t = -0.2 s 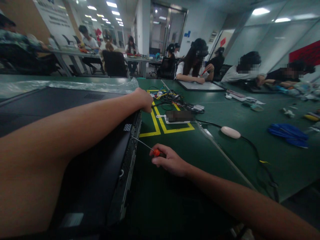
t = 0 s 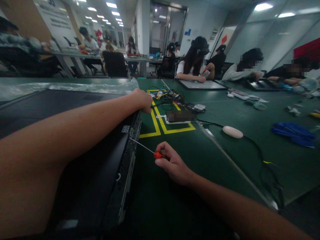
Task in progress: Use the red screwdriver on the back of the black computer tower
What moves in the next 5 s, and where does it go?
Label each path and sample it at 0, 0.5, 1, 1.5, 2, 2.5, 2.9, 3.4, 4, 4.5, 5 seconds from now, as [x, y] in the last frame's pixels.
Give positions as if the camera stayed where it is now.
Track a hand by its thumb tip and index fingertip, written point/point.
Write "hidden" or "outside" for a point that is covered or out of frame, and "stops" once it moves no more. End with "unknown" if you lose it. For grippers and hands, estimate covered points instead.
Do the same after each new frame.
red and black screwdriver: [157, 155] [160, 153] [164, 149] [161, 152] [161, 152] [162, 152] [162, 153] stops
right hand: [153, 162]/[156, 154] [158, 158]/[161, 155] [161, 157]/[165, 151] [160, 158]/[163, 153] [161, 156]/[159, 155] [160, 157]/[162, 151] [160, 159]/[162, 153] [160, 159]/[160, 153] [160, 159]/[159, 155] [159, 160]/[160, 154] [159, 162]/[160, 153]

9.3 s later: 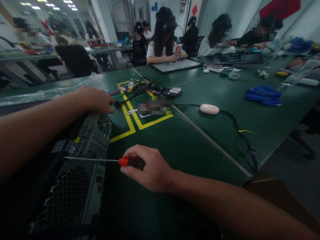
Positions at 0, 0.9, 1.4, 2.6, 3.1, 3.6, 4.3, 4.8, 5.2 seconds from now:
red and black screwdriver: [122, 161] [122, 162] [122, 161] [123, 159] [122, 159] [124, 159] [123, 161] [125, 158] [126, 157]
right hand: [119, 171]/[122, 162] [120, 171]/[122, 163] [120, 171]/[122, 164] [121, 168]/[121, 158] [120, 167]/[121, 159] [123, 166]/[127, 159] [121, 167]/[123, 162] [124, 164]/[125, 160] [124, 163]/[125, 159]

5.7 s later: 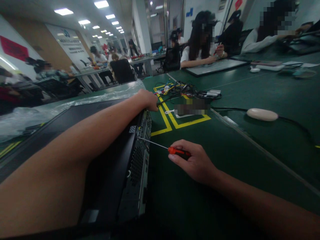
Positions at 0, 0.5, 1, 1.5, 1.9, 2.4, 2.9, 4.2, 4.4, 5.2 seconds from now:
red and black screwdriver: [171, 150] [169, 149] [169, 150] [167, 153] [157, 154] [157, 155] [156, 155] [161, 151] stops
right hand: [169, 155]/[169, 152] [168, 154]/[169, 149] [168, 154]/[170, 155] [161, 160]/[164, 153] [149, 168]/[155, 156] unknown

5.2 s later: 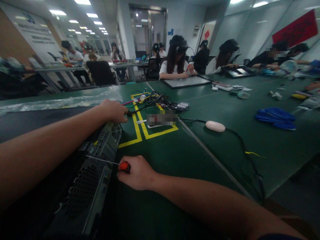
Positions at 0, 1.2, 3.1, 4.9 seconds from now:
right hand: [120, 175]/[121, 172] [120, 178]/[121, 175] [121, 177]/[122, 173] [116, 183]/[120, 172]

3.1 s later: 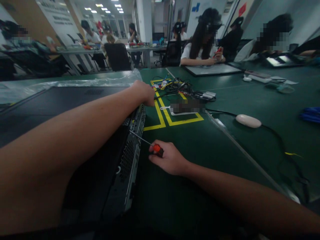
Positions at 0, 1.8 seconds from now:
left hand: [154, 106]/[154, 97] [154, 107]/[148, 101]

